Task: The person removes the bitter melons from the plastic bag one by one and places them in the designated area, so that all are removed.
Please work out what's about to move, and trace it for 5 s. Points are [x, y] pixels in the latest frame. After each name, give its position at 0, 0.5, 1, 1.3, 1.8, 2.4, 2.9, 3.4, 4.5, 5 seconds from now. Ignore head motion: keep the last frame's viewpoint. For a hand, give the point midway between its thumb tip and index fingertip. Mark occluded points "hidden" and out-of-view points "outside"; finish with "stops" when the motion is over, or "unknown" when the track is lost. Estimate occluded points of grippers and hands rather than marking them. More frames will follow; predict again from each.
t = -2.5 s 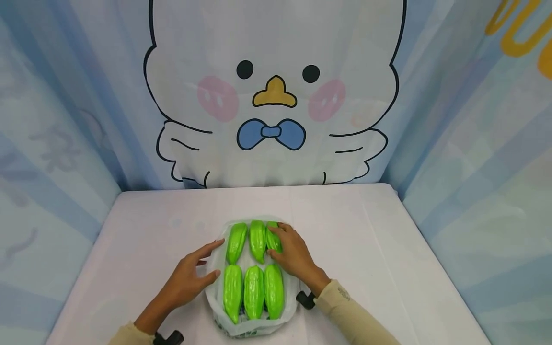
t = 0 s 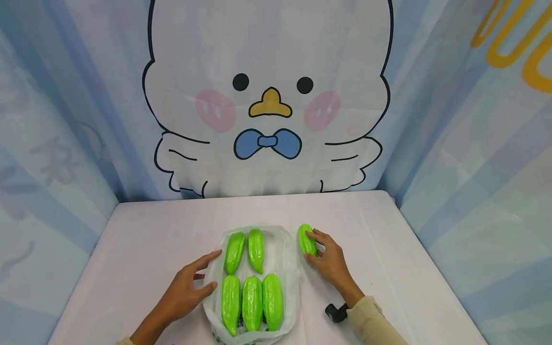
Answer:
green bitter melon: [255, 250] [255, 250] [255, 250] [255, 250] [255, 250] [255, 250] [255, 249] [259, 245] [261, 246] [272, 242]
right hand: [307, 242] [307, 243] [310, 237] [307, 234] [283, 237] [260, 248] [253, 249] [256, 246] [259, 248] [271, 244]

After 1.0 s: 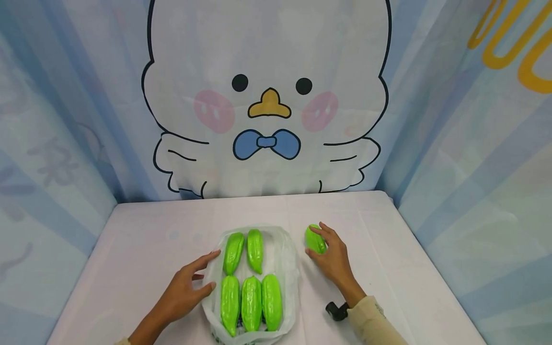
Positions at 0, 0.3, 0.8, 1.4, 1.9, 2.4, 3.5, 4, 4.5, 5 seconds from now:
green bitter melon: [254, 250] [254, 250] [254, 250] [254, 250] [254, 249] [258, 246] [260, 247] [271, 243] [289, 235] [312, 233]
right hand: [309, 237] [306, 234] [282, 237] [259, 249] [252, 249] [255, 246] [259, 248] [270, 244] [289, 238] [312, 235]

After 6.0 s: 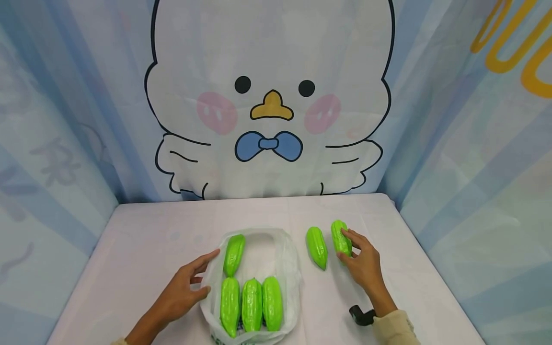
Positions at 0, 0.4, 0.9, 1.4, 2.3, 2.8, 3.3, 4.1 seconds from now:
right hand: [342, 240] [341, 243] [342, 244] [343, 243] [326, 244] [305, 260] [278, 288] [268, 296]

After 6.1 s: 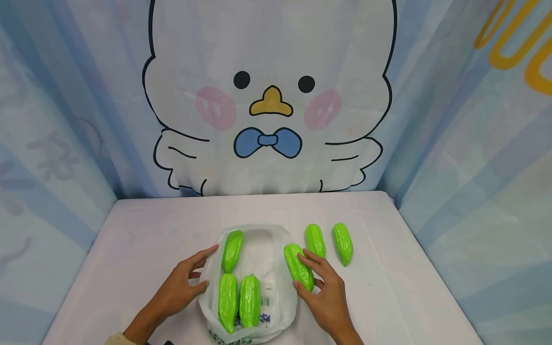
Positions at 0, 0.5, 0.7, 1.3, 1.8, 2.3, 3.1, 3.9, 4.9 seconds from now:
green bitter melon: [299, 268] [320, 254] [328, 251] [356, 240] [367, 238] [370, 240] stops
right hand: [297, 266] [318, 254] [326, 250] [355, 240] [365, 236] [369, 237] [367, 239] [363, 231] [289, 273]

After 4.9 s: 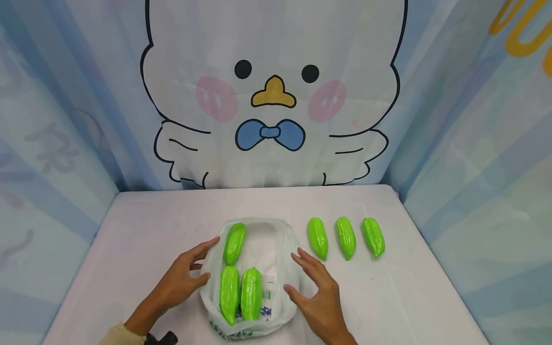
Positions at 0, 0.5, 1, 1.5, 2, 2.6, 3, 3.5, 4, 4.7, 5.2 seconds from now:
green bitter melon: [251, 294] [251, 294] [253, 292] [257, 285] [277, 278] [315, 279] [322, 285] stops
right hand: [290, 268] [260, 283] [250, 281] [254, 281] [275, 275] [314, 277] [320, 282] [319, 282] [319, 276] [269, 280] [231, 285]

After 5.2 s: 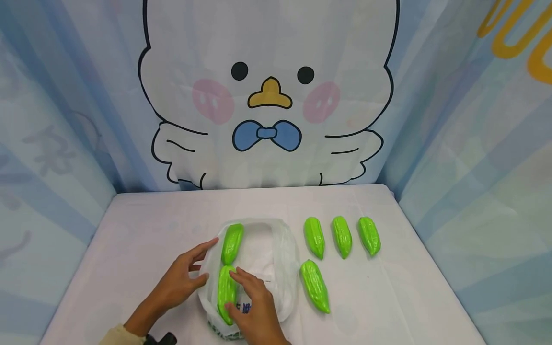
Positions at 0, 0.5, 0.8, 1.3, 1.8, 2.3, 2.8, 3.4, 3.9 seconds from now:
green bitter melon: [227, 292] [234, 285] [237, 282] [262, 274] [295, 271] [331, 272] [346, 279] stops
right hand: [229, 284] [228, 282] [234, 277] [258, 270] [292, 267] [328, 268] [343, 274] [344, 275] [344, 266]

